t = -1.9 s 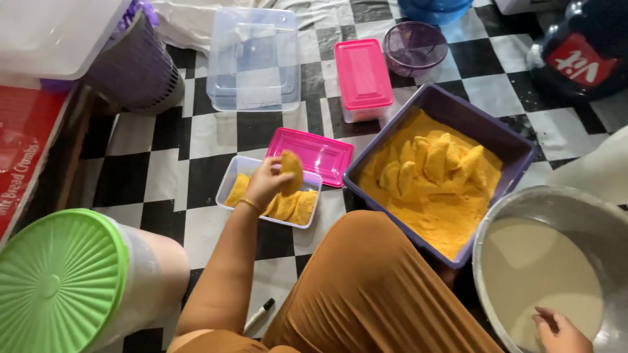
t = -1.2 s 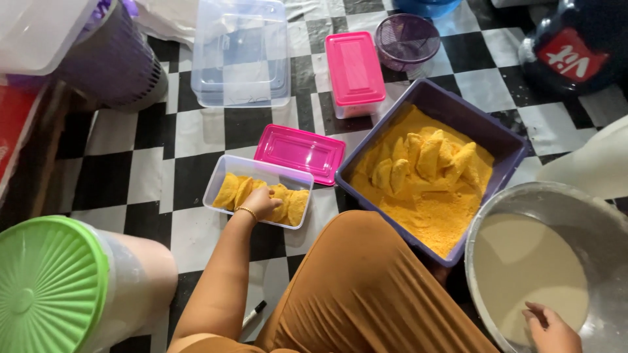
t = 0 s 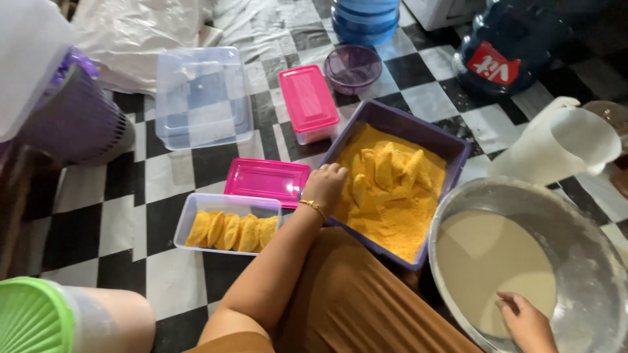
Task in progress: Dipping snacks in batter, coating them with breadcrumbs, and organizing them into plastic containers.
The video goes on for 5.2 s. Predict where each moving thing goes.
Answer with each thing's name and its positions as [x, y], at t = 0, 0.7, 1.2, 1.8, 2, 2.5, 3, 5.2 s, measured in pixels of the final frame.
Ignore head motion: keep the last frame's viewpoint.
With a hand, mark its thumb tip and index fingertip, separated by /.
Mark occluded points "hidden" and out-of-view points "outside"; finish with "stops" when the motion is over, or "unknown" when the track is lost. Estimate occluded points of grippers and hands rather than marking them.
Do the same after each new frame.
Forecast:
yellow breaded snack: [344, 186] [232, 212] [234, 219] [236, 226] stops
yellow breaded snack: [359, 189] [359, 189] [359, 189] [366, 182] [368, 187] [350, 181] [218, 210] [200, 221]
yellow breaded snack: [359, 166] [359, 166] [359, 166] [359, 166] [359, 166] [359, 166] [359, 166] [386, 155]
left hand: [339, 181]/[341, 176] [228, 220]/[226, 208] [232, 224]/[227, 216] [361, 191]/[360, 175] [367, 204]/[366, 188] [353, 191]/[353, 179] [225, 213]/[219, 200] [382, 177]/[386, 167]

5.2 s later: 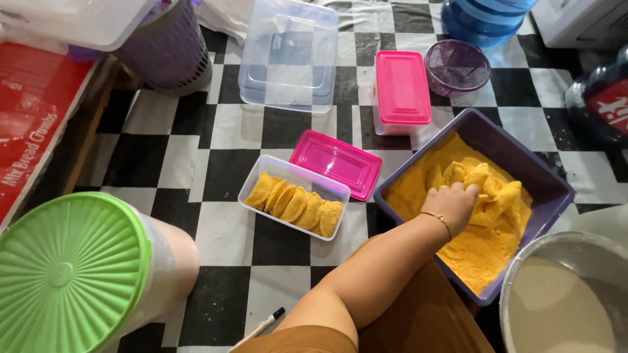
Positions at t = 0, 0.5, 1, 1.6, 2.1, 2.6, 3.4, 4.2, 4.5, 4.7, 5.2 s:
magenta plastic lid: [336, 164] [336, 164] [336, 164] [334, 164] [353, 157] [352, 129] [287, 188] [271, 189] [271, 197] [285, 202] [290, 204]
yellow breaded snack: [473, 180] [324, 157] [262, 182] hidden hidden hidden hidden hidden hidden hidden hidden
left hand: [463, 203]/[470, 193] [333, 170]/[326, 155] [267, 193]/[255, 182] [302, 142]/[299, 144] [323, 142]/[313, 142] [333, 129]/[334, 117] [327, 228]/[318, 212] [299, 205]/[296, 197] [301, 213]/[301, 208] [324, 225]/[315, 227] [336, 225]/[328, 228]

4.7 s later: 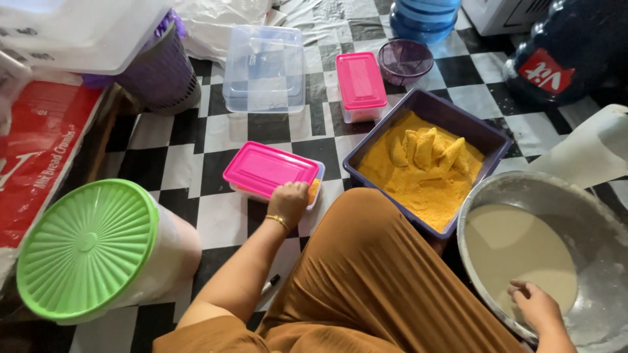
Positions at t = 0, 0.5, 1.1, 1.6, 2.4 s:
magenta plastic lid: [271, 172] [276, 176] [277, 175] [278, 178] [275, 152]
left hand: [306, 186]/[299, 189] [317, 188]/[310, 191] [297, 184]/[293, 174] [296, 202]/[295, 196] [281, 163]/[281, 157]

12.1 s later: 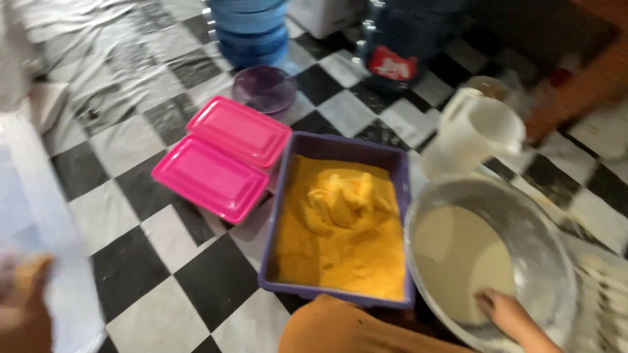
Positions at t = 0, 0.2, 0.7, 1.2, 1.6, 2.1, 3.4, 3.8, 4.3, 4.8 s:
large clear plastic container: [39, 226] [171, 309] stops
yellow breaded snack: [32, 274] [204, 299] outside [398, 328] [389, 301] hidden [392, 290] stops
yellow breaded snack: hidden hidden hidden hidden hidden hidden [356, 244] [355, 251] [369, 264] [388, 248]
left hand: [45, 263]/[48, 265] [195, 288]/[181, 290] [355, 295]/[338, 272] [449, 320]/[406, 316] [359, 256]/[358, 255] [343, 211]/[337, 204] [357, 220]/[362, 208] [349, 257]/[348, 243] [371, 266]/[367, 251] [384, 257]/[379, 245]
right hand: [482, 308]/[480, 301] [482, 303]/[479, 300] [510, 301]/[505, 292] [486, 314]/[485, 303] [467, 311]/[465, 302] [463, 313]/[460, 301] [464, 312]/[462, 301] [466, 312]/[464, 301] [464, 309]/[464, 302] [479, 302]/[472, 290]

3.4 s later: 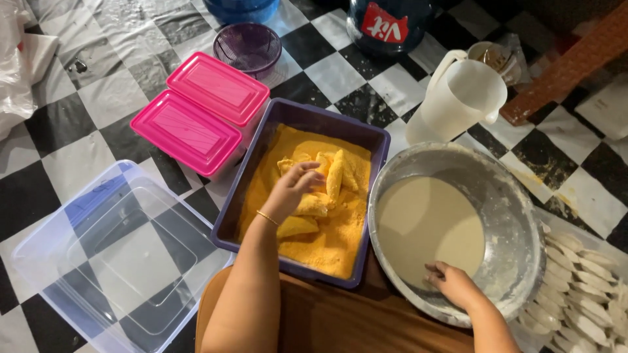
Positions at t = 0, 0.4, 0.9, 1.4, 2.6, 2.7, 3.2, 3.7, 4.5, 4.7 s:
yellow breaded snack: [296, 227] [296, 227] [296, 227] [296, 227] [296, 227] [296, 227] [296, 227] [296, 227] [359, 248] [351, 245]
yellow breaded snack: [311, 205] [314, 213] [328, 226] [343, 210] [365, 211] [365, 209] [364, 211] [319, 205] stops
left hand: [312, 180]/[321, 169] [309, 218]/[309, 205] [330, 229]/[329, 214] [339, 220]/[336, 208] [358, 219]/[361, 207] [359, 218]/[360, 208] [356, 220]/[357, 208] [342, 236]/[339, 218] [339, 240]/[345, 226] [342, 239]/[336, 225]
right hand: [428, 280]/[428, 269] [428, 279]/[430, 269] [426, 277]/[429, 270] [439, 270]/[436, 259] [395, 245]/[374, 229] [392, 246]/[371, 231] [413, 246]/[394, 230] [462, 265]/[455, 250] [448, 262]/[445, 253] [445, 261]/[443, 254]

